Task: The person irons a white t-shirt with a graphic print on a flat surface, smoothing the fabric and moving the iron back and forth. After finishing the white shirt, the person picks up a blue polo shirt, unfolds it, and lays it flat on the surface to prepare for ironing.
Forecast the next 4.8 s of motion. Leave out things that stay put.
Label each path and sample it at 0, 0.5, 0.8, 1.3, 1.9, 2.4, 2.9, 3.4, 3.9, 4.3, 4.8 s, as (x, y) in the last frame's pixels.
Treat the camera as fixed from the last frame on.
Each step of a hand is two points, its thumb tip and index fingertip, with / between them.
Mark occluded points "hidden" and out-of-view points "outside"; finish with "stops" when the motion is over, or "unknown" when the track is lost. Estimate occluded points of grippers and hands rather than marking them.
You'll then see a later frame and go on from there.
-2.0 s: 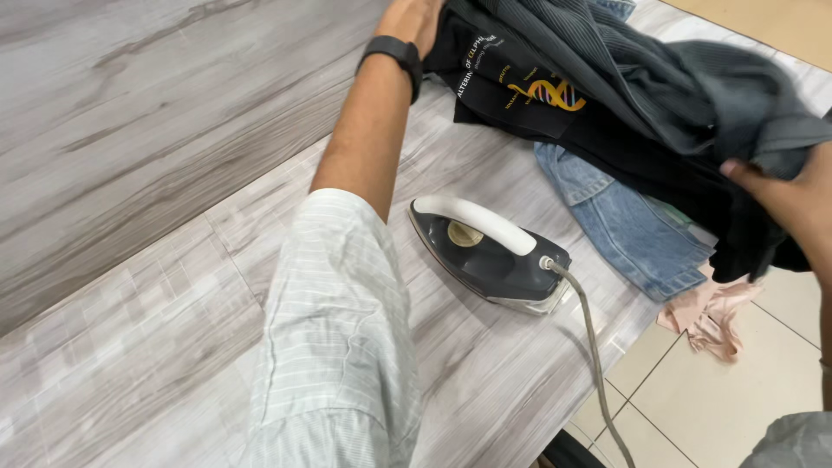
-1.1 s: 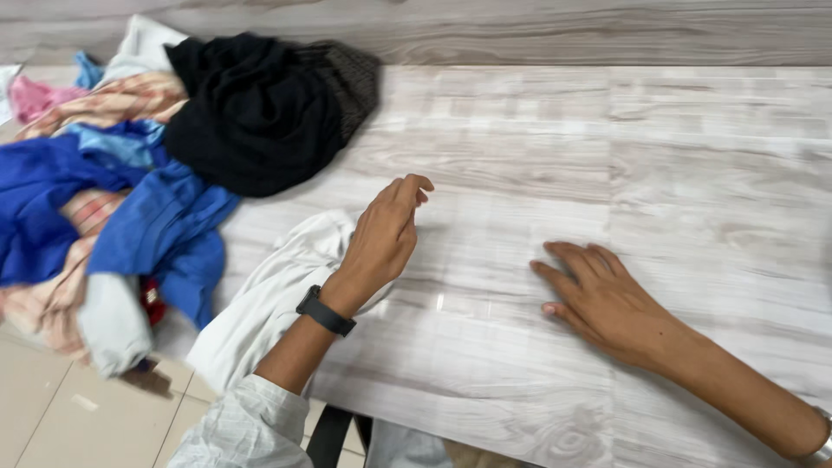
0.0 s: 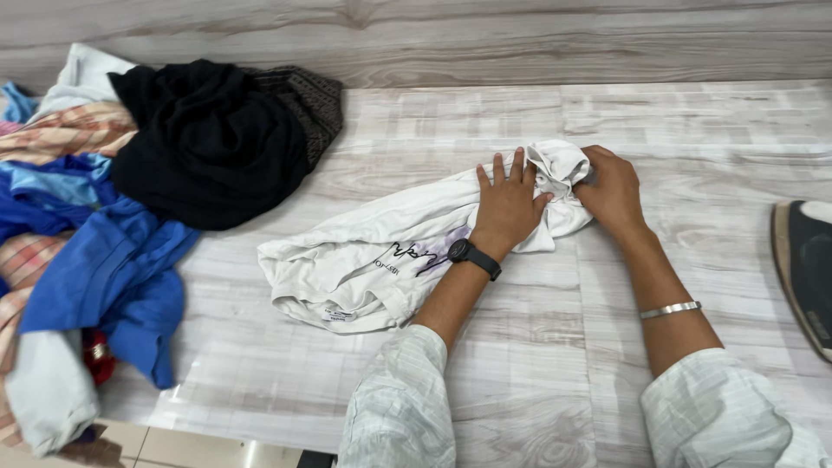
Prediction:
white graphic t-shirt: (410, 244) (430, 227) (444, 220) (563, 181) (524, 194) (607, 140) (668, 123) (491, 194) (515, 192) (548, 186) (553, 132)
left hand: (548, 197)/(527, 164) (567, 205)/(548, 169) (551, 195)/(556, 158) (452, 132)/(454, 120) (564, 266)/(561, 242) (574, 119)/(560, 102) (421, 88)/(418, 64) (436, 135)/(426, 121) (452, 125)/(440, 99) (431, 111)/(416, 75) (401, 94)/(381, 43)
right hand: (572, 186)/(569, 160) (588, 167)/(582, 156) (629, 168)/(621, 150) (815, 91)/outside (620, 237)/(593, 170) (668, 123)/(650, 97) (801, 80)/(767, 63) (614, 208)/(605, 132) (593, 208)/(595, 181) outside (828, 46)/outside

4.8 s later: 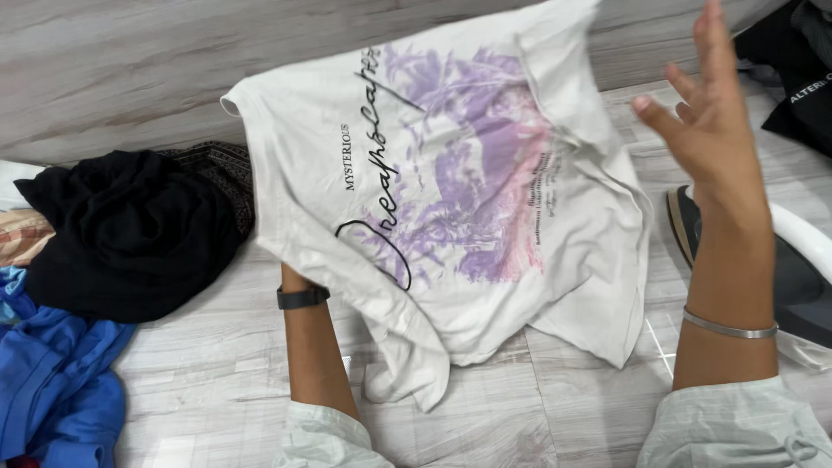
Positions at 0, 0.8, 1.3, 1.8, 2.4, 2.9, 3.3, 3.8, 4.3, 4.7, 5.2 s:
white graphic t-shirt: (449, 195) (459, 225) (461, 270) (460, 303) (467, 284) (466, 282) (461, 287) (463, 284) (450, 281) (443, 266) (449, 275)
left hand: (311, 175)/(283, 133) (441, 203)/(415, 178) (442, 263)/(408, 232) (440, 252)/(412, 213) (428, 237)/(402, 204) (393, 236)/(356, 214) (380, 248)/(345, 224) (372, 242)/(341, 216) (364, 223)/(333, 198) (368, 219)/(336, 197) (398, 266)/(378, 221)
right hand: (644, 104)/(710, 14) (516, 196)/(528, 161) (527, 250)/(536, 207) (517, 264)/(515, 224) (590, 166)/(618, 133) (533, 190)/(545, 159) (525, 189)/(540, 157) (531, 184)/(546, 155) (549, 183)/(566, 157) (516, 240)/(520, 207) (567, 271)/(584, 234)

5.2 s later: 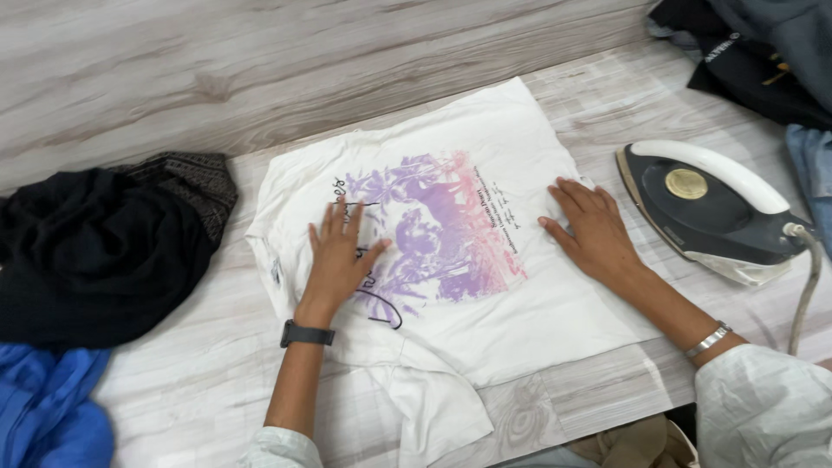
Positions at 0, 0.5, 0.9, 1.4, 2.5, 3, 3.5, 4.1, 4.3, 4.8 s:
white graphic t-shirt: (435, 247) (446, 255) (452, 256) (431, 243) stops
dark iron with white handle: (709, 208) (709, 208) (709, 208) (709, 208) (564, 246) (556, 240) (557, 239) (554, 237) (556, 236) (563, 228)
bundle of dark grey and black clothes: (757, 55) (757, 55) (757, 55) (757, 55) (757, 55) outside outside outside outside (647, 41)
left hand: (386, 246)/(357, 206) (363, 369)/(364, 359) (287, 395)/(291, 387) (481, 276)/(474, 243) (520, 219)/(516, 191) (514, 215)/(509, 189) (514, 216)/(507, 188) (512, 213)/(505, 187) (514, 213)/(508, 183) (464, 239)/(444, 203)
right hand: (544, 224)/(554, 188) (550, 229)/(559, 196) (558, 227)/(567, 191) (697, 183)/(730, 132) (757, 168)/outside (775, 170)/outside (760, 156)/(829, 120) (760, 150)/(828, 114) (739, 148)/outside (662, 169)/(698, 133)

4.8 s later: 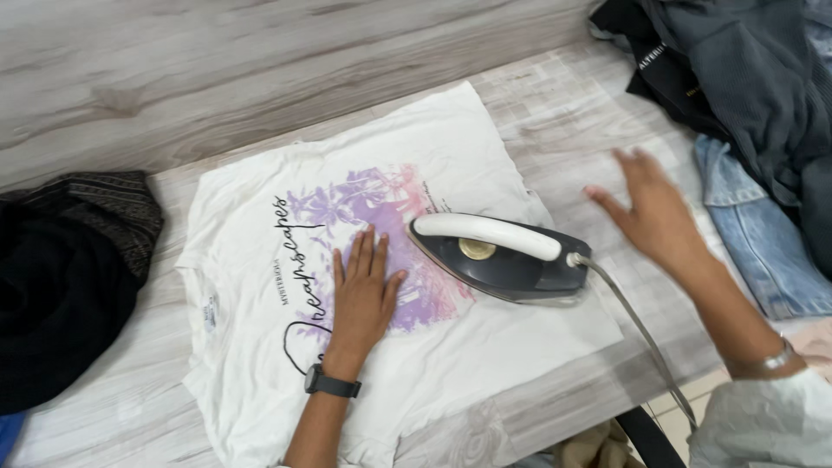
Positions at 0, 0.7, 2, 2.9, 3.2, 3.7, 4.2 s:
dark iron with white handle: (501, 257) (414, 250) (427, 244) (430, 283) (438, 217) (446, 233) (351, 295)
left hand: (403, 271)/(382, 233) (329, 250)/(317, 227) (326, 271)/(307, 246) (296, 292)/(272, 259) (296, 293)/(273, 260) (294, 297)/(270, 265) (230, 290)/(217, 271)
right hand: (592, 198)/(623, 162) (407, 237)/(406, 205) (404, 217)/(420, 213) (409, 237)/(423, 242) (427, 167)/(445, 179) (433, 185)/(450, 195) (336, 288)/(361, 270)

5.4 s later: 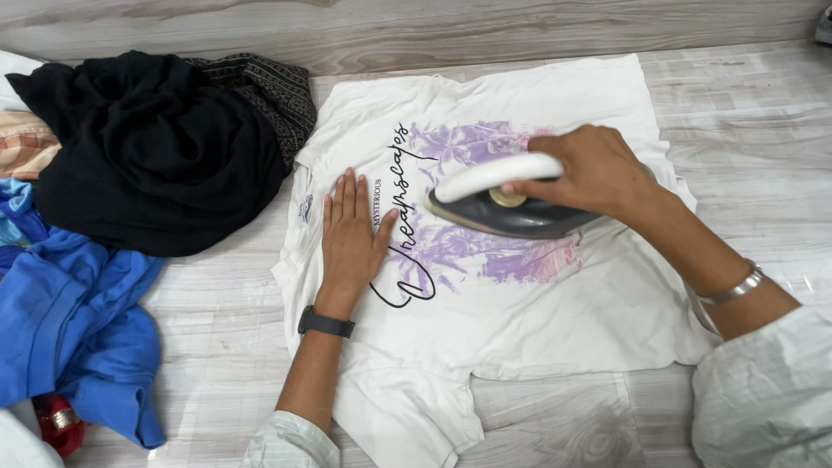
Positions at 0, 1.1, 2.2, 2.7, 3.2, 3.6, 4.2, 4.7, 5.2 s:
white graphic t-shirt: (481, 234) (481, 234) (481, 234) (481, 234) (481, 234) (480, 223) (426, 224) stops
dark iron with white handle: (517, 199) (557, 162) (521, 282) (597, 275) (614, 276) (611, 263) (541, 268) (561, 258) (578, 250)
left hand: (395, 210)/(358, 176) (388, 212)/(353, 177) (384, 212)/(350, 178) (386, 210)/(353, 177) (485, 208)/(469, 171) (492, 229)/(489, 188) (435, 220)/(433, 183) stops
right hand: (510, 189)/(535, 168) (546, 155)/(572, 133) (515, 293)/(535, 253) (600, 285)/(617, 249) (619, 290)/(633, 246) (613, 245)/(631, 231) (538, 253)/(555, 237) (569, 242)/(582, 227) (589, 227)/(605, 217)

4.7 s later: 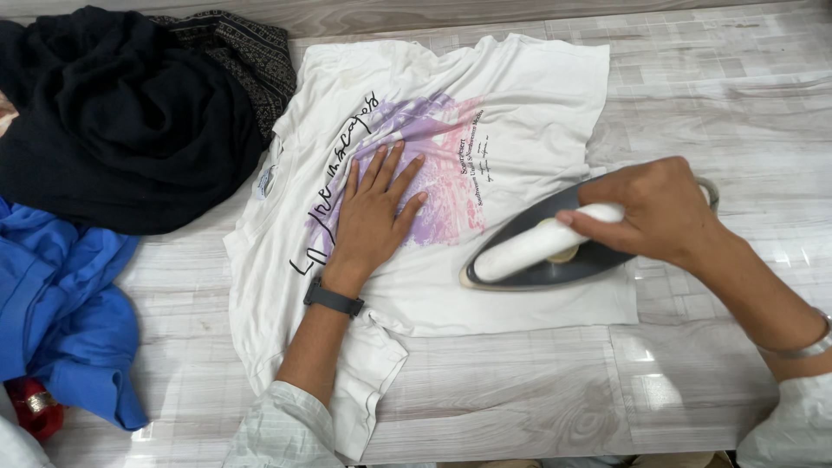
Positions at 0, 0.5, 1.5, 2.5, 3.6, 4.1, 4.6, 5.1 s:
white graphic t-shirt: (416, 202) (416, 202) (424, 202) (470, 225) stops
dark iron with white handle: (559, 239) (577, 230) (618, 190) (567, 135) (579, 136) (563, 149) (568, 147) (606, 137)
left hand: (422, 196)/(419, 156) (421, 196)/(418, 155) (511, 248)/(509, 190) (463, 218)/(432, 161) (463, 231)/(424, 162) (462, 231)/(423, 161) (465, 237)/(425, 163) (517, 258)/(501, 185)
right hand: (569, 222)/(583, 205) (590, 205)/(607, 194) (658, 132)/(661, 153) (557, 94)/(597, 103) (588, 85)/(606, 86) (571, 104)/(584, 104) (579, 97)/(592, 96) (610, 85)/(647, 112)

